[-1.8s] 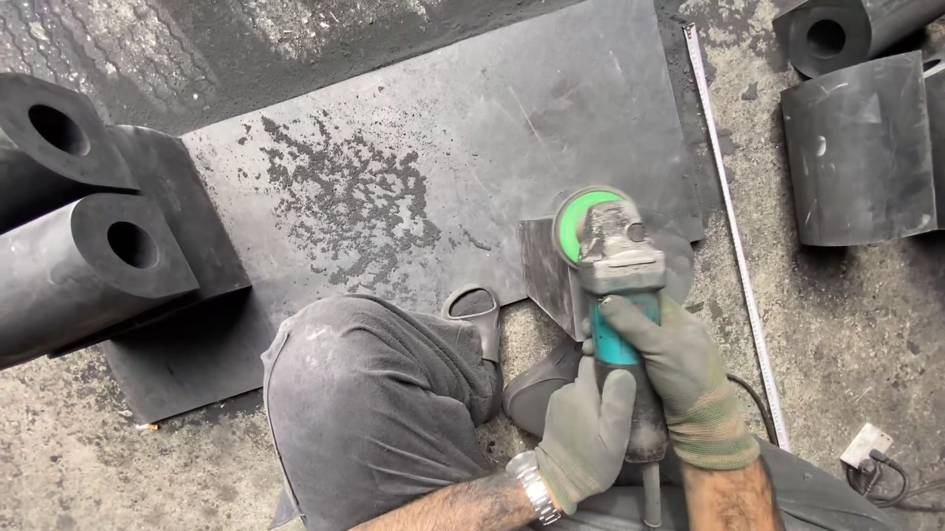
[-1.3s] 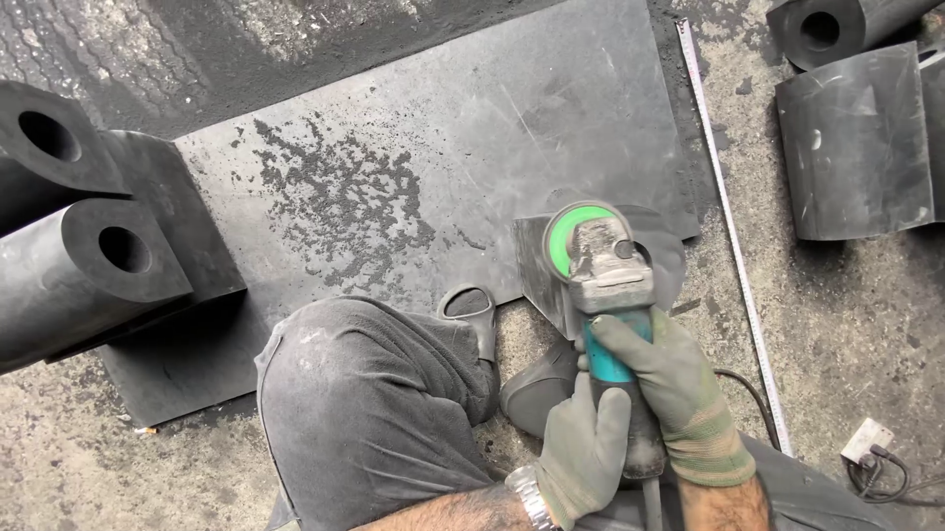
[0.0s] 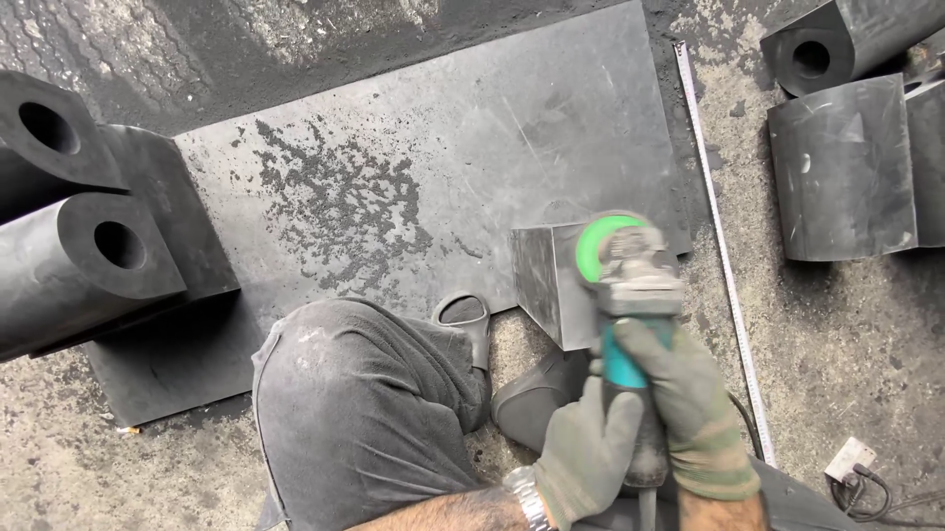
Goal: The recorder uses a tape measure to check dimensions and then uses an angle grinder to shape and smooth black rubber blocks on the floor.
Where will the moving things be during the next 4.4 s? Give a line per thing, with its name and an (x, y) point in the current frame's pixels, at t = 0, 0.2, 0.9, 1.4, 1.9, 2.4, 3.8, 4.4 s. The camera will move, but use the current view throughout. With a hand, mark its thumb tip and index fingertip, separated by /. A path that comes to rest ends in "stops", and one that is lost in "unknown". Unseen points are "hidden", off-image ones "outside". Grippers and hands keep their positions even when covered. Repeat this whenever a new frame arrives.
teal angle grinder with green disc: (636, 327) (651, 320) (789, 350) (799, 400) (770, 397) (574, 348) (790, 422) (791, 418)
left hand: (641, 402)/(621, 388) (635, 387)/(619, 379) (653, 355)/(634, 330) (686, 345)/(671, 291) (525, 225)/(490, 232) (578, 416)/(573, 400) (596, 265)/(567, 200) (582, 288)/(573, 220)
right hand: (630, 324)/(617, 323) (647, 318)/(632, 318) (823, 329)/(782, 317) (860, 401)/(793, 373) (824, 393)/(765, 367) (570, 340)/(559, 334) (827, 412)/(771, 383) (846, 411)/(773, 381)

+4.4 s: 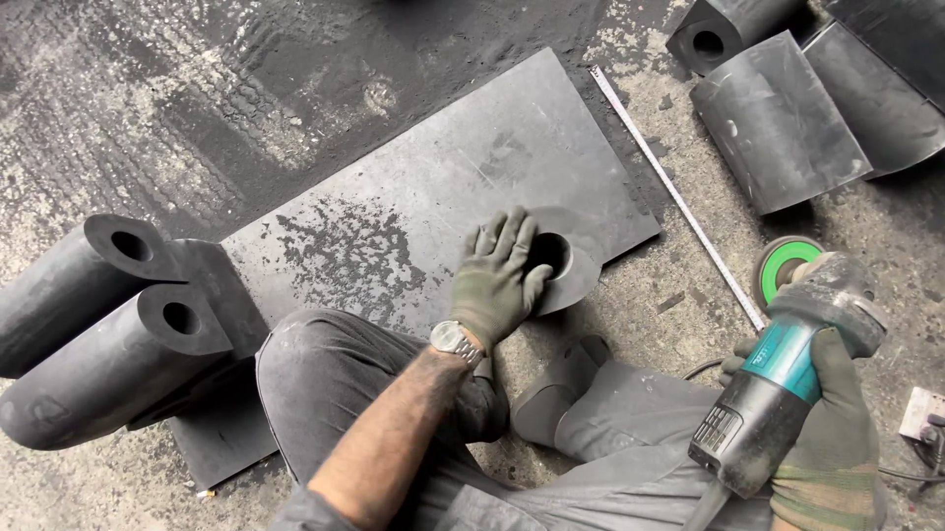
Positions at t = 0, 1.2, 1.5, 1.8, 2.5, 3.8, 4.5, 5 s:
teal angle grinder with green disc: (790, 357) (763, 361) (626, 399) (623, 386) (627, 376) (627, 372) (600, 378) (599, 367)
left hand: (556, 279)/(536, 225) (596, 436)/(574, 400) (626, 495)/(630, 484) (622, 451)/(611, 464) (627, 468)/(641, 439) (621, 464)/(636, 434) (614, 445)/(609, 445) (610, 440)/(612, 438)
right hand: (831, 334)/(770, 327) (786, 344)/(746, 339) (622, 396)/(611, 384) (609, 370)/(604, 377) (619, 359)/(615, 364) (619, 357)/(613, 364) (589, 368)/(591, 376) (587, 360)/(587, 368)

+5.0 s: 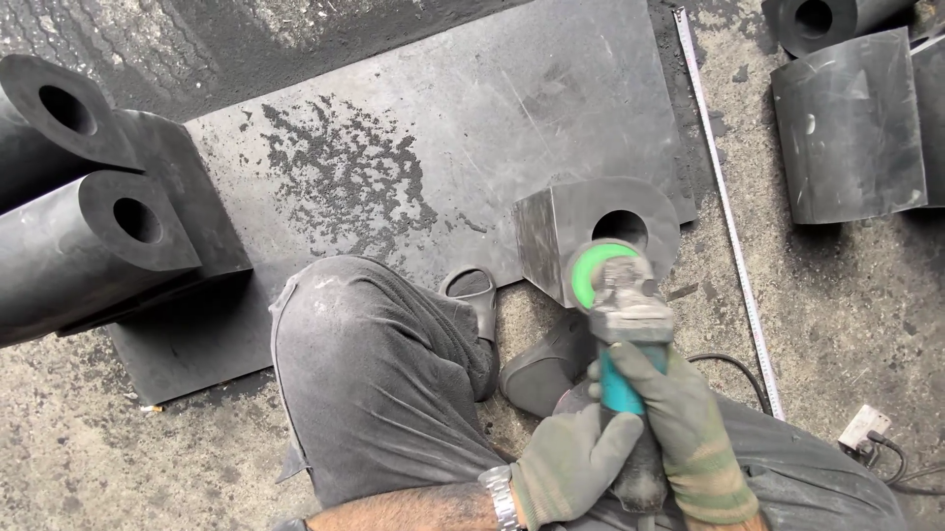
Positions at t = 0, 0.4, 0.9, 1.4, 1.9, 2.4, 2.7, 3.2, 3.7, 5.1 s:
teal angle grinder with green disc: (629, 358) (624, 385) (623, 392) (631, 401) (652, 409) (658, 407) (638, 403) (657, 404) (652, 394) (622, 390)
left hand: (633, 438)/(627, 432) (634, 455)/(623, 449) (631, 476)/(635, 458) (634, 485)/(632, 470) (638, 489)/(624, 479) (646, 481)/(628, 473) (632, 485)/(624, 475) (649, 476)/(627, 472) (639, 473)/(629, 465) (632, 464)/(618, 468)
right hand: (621, 351)/(609, 354) (622, 373)/(613, 372) (615, 387)/(605, 383) (618, 397)/(609, 392) (635, 402)/(622, 398) (644, 397)/(631, 393) (620, 399)/(611, 395) (644, 391)/(630, 390) (644, 378)/(630, 379) (621, 381)/(614, 379)

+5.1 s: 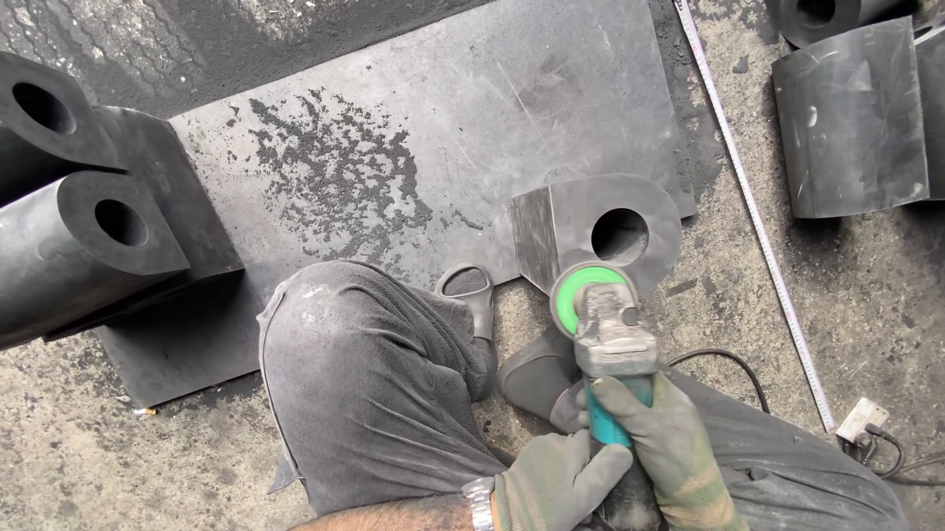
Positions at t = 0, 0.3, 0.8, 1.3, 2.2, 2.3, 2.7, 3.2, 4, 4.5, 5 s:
teal angle grinder with green disc: (616, 386) (645, 393) (630, 382) (635, 394) (612, 407) (585, 416) (584, 413) (580, 405) (739, 397) (777, 385) (774, 398)
left hand: (625, 462)/(611, 465) (637, 465)/(613, 465) (623, 461)/(611, 456) (621, 482)/(629, 465) (604, 490)/(602, 478) (588, 500)/(592, 487) (587, 491)/(585, 476) (586, 485)/(593, 470) (646, 408)/(618, 377) (671, 294)/(683, 229) (547, 188)/(520, 125)
right hand: (615, 377)/(608, 375) (640, 378)/(626, 379) (627, 370)/(611, 372) (634, 382)/(619, 379) (611, 399)/(598, 393) (585, 409)/(575, 397) (584, 406)/(579, 392) (581, 394)/(572, 384) (774, 382)/(723, 362) (837, 381)/(762, 356) (845, 395)/(763, 364)

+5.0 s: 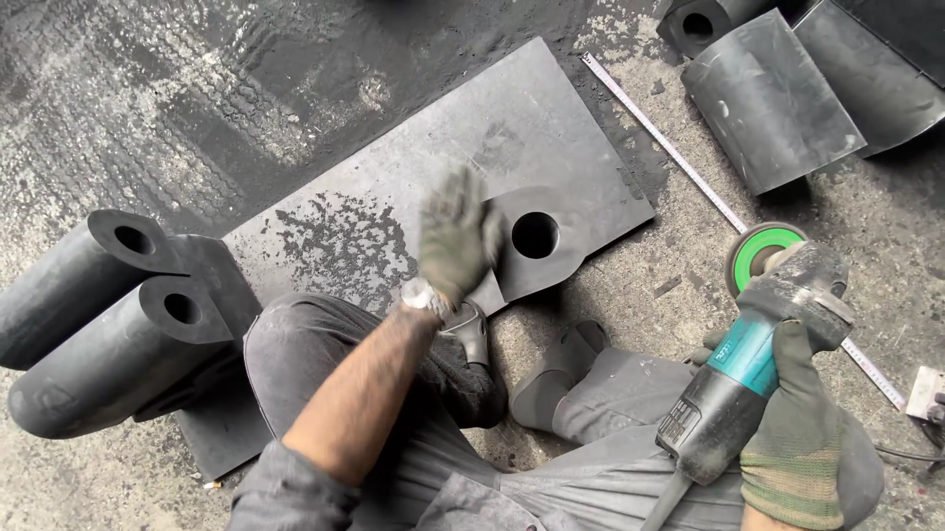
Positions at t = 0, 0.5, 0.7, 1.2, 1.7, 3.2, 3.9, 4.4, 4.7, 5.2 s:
teal angle grinder with green disc: (758, 351) (756, 350) (757, 351) (754, 362) (671, 368) (588, 363) (602, 367) (593, 369) (605, 364) (590, 380)
left hand: (500, 218)/(470, 178) (574, 309)/(531, 250) (582, 332)/(530, 269) (557, 278)/(501, 230) (545, 276)/(498, 226) (585, 448)/(593, 439) (624, 433)/(623, 423) (624, 444)/(617, 417) (632, 439)/(627, 417) (626, 461)/(620, 432)
right hand: (807, 325)/(747, 325) (801, 328)/(748, 318) (795, 327)/(747, 317) (786, 328)/(767, 295) (690, 349)/(659, 338) (578, 354)/(573, 360) (590, 357)/(591, 357) (585, 359)/(584, 360) (592, 351)/(589, 355) (584, 366)/(586, 364)

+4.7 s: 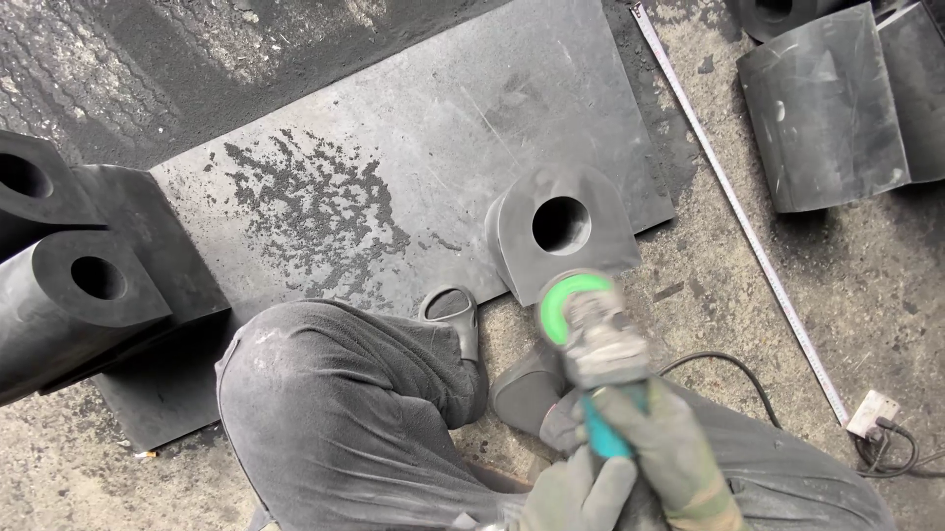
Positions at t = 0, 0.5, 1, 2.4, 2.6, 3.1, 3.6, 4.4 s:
teal angle grinder with green disc: (611, 395) (589, 408) (602, 396) (605, 382) (636, 365) (621, 371) (616, 379) (688, 368)
left hand: (626, 480)/(623, 454) (611, 496)/(611, 466) (610, 476)/(612, 453) (608, 459)/(611, 440) (629, 451)/(622, 440) (624, 465)/(631, 443) (611, 482)/(623, 457) (652, 443)/(661, 422)
right hand: (606, 387)/(595, 382) (591, 400)/(588, 390) (603, 389)/(587, 386) (602, 374)/(587, 372) (631, 355)/(610, 356) (615, 363)/(597, 363) (613, 375)/(599, 383) (715, 350)/(666, 345)

